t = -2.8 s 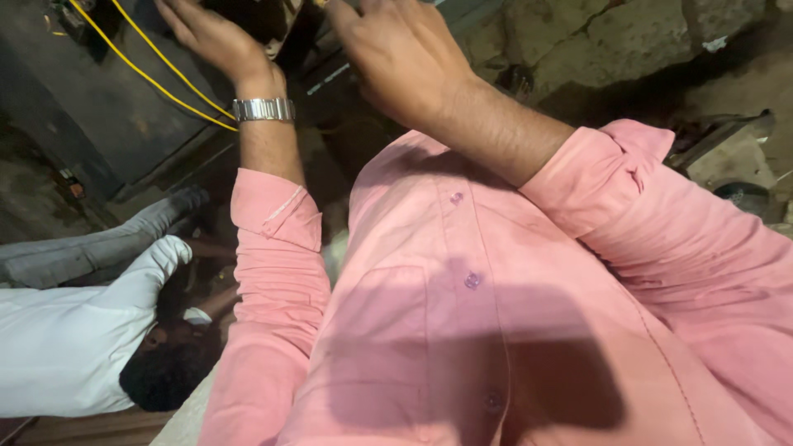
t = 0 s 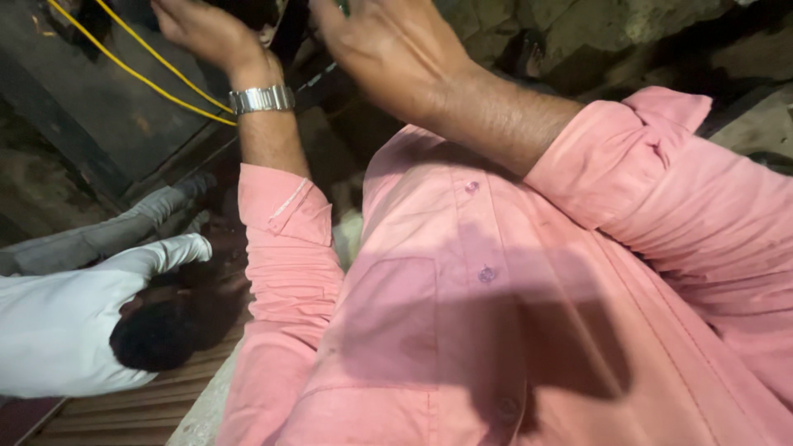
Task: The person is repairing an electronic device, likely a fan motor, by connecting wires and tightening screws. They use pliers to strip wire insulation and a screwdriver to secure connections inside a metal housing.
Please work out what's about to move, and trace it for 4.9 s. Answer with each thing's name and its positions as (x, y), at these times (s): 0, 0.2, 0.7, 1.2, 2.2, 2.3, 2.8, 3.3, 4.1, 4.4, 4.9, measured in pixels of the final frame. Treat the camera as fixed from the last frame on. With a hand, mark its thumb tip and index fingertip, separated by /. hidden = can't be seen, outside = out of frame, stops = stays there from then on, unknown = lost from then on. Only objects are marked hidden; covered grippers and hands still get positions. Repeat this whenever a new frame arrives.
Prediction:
long green-handled screwdriver: (341, 6) (326, 6) outside (300, 6) outside outside outside outside outside outside outside
left hand: outside outside outside outside (150, 111)/(50, 45) (151, 110)/(56, 44) (375, 48)/(357, 27) outside outside outside outside
right hand: (351, 29)/(336, 2) (354, 40)/(338, 10) (341, 32)/outside (345, 54)/outside outside outside outside outside unknown

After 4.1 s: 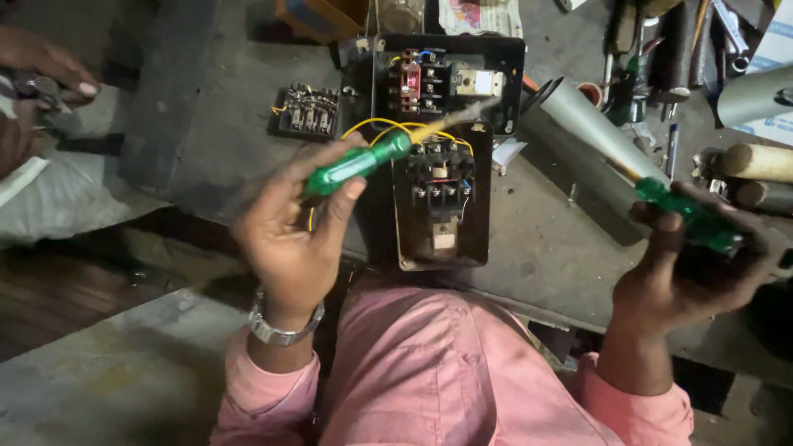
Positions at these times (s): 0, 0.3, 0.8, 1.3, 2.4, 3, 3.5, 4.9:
long green-handled screwdriver: (637, 181) (606, 173) (518, 139) (508, 143) (523, 228) (556, 125) (519, 142) (561, 200)
shorter green-handled screwdriver: (396, 145) (396, 172) (409, 171) (404, 170) (391, 165) (398, 170) (398, 169) (393, 162)
left hand: (358, 175)/(339, 140) (364, 194)/(355, 167) (377, 190)/(365, 162) (373, 185)/(359, 157) (350, 181)/(334, 152) (363, 183)/(346, 155) (363, 179)/(346, 150) (362, 186)/(351, 155)
right hand: (675, 214)/(717, 216) (672, 219)/(721, 211) (577, 127)/(613, 98) (564, 133)/(594, 104) (495, 205)/(468, 172) (636, 122)/(686, 98) (579, 122)/(599, 111) (590, 177)/(589, 125)

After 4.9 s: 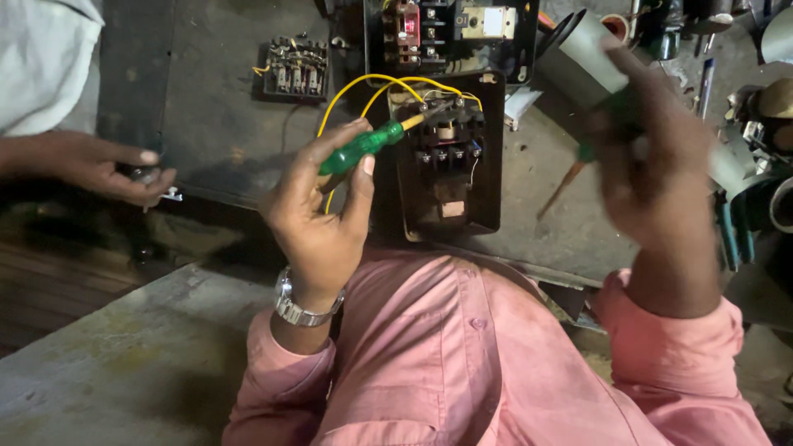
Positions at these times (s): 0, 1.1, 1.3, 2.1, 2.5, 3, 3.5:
long green-handled screwdriver: (582, 159) (542, 161) (544, 171) (539, 197) (616, 147) (568, 160) (571, 178)
shorter green-handled screwdriver: (394, 130) (367, 127) (367, 129) (364, 136) (362, 142) (365, 142) (370, 146)
left hand: (363, 160)/(348, 127) (325, 151)/(316, 128) (327, 151)/(316, 128) (331, 160)/(316, 135) (329, 167)/(318, 141) (330, 170)/(319, 142) (337, 170)/(331, 151)
right hand: (614, 129)/(615, 69) (619, 162)/(629, 163) (613, 151)/(620, 144) (536, 148)/(518, 97) (719, 150)/(723, 137) (659, 164)/(659, 161) (658, 161)/(655, 153)

